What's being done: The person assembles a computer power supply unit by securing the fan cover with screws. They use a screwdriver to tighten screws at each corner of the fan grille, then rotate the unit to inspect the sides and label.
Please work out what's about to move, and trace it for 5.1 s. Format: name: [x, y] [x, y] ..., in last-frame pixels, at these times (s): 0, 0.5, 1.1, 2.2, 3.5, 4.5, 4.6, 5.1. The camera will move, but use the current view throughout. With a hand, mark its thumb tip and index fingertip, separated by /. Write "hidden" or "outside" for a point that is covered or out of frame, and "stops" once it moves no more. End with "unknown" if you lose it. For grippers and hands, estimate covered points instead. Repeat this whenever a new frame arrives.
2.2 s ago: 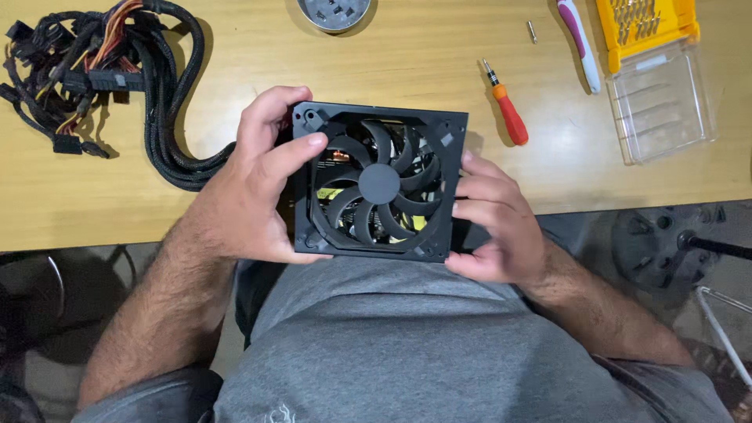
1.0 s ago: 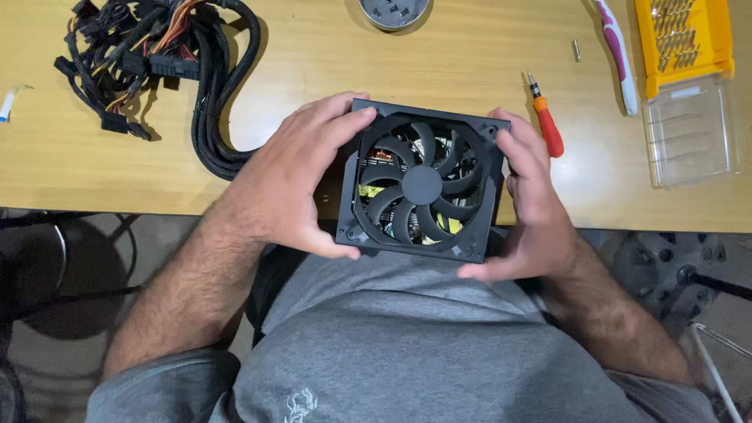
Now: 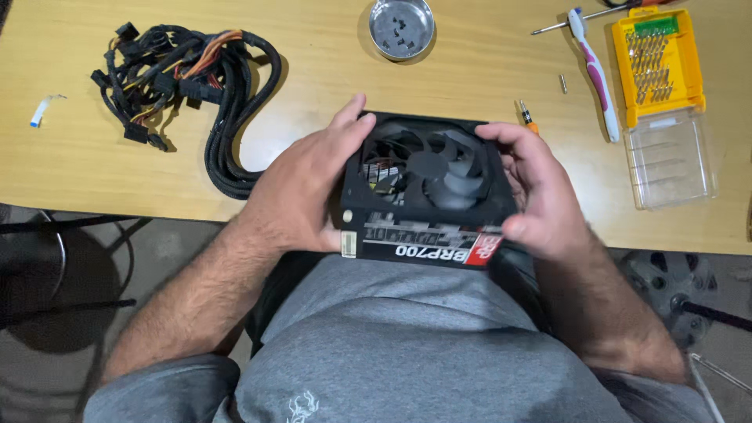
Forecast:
black power supply unit: [423, 190] [425, 185] [415, 184] [374, 205] [362, 208] [385, 184] [398, 185] [410, 186]
left hand: [377, 238]/[368, 118] [380, 237]/[362, 135] [363, 231]/[343, 116] [323, 230]/[303, 147] [300, 226]/[291, 129] [353, 230]/[328, 126] [357, 226]/[332, 119] [332, 224]/[323, 155]
right hand: [509, 229]/[480, 133] [510, 185]/[464, 150] [445, 244]/[495, 148] [401, 276]/[441, 173] [445, 259]/[452, 162] [442, 236]/[474, 155] [443, 236]/[475, 153] [455, 241]/[524, 127]

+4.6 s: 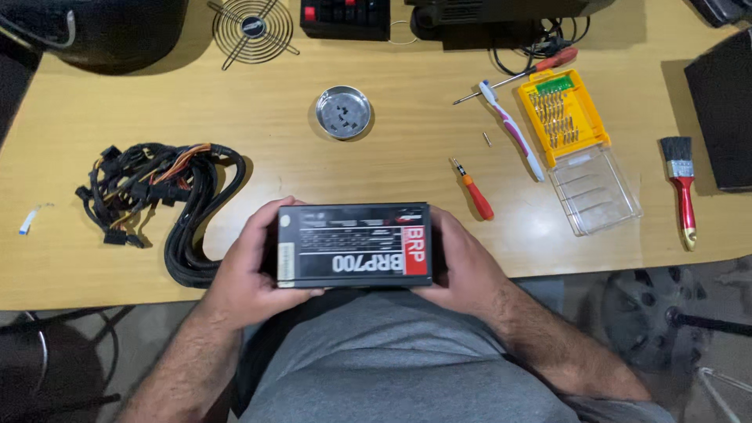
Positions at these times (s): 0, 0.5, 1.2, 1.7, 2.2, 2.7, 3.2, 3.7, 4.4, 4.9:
black power supply unit: [354, 246] [364, 245] [388, 248] [399, 264] [367, 227] [362, 211] [371, 211] [371, 212] [370, 237] [370, 238]
black sleeved cable bundle: [165, 197] [160, 199] [168, 207] [172, 213] [188, 186] [196, 178] [204, 177] [204, 176] [196, 170] [193, 170]
left hand: [320, 288]/[287, 198] [302, 289]/[287, 227] [292, 291]/[279, 266] [292, 300]/[269, 300] [279, 268]/[269, 242] [279, 258]/[268, 240] [289, 260]/[276, 242] stops
right hand: [404, 286]/[418, 209] [406, 291]/[444, 187] [473, 285]/[486, 190] [468, 278]/[487, 208] [442, 271]/[450, 179] [452, 173]/[404, 147] [458, 150]/[413, 148] [409, 203]/[418, 146] [410, 297]/[458, 202] [423, 298]/[440, 198]

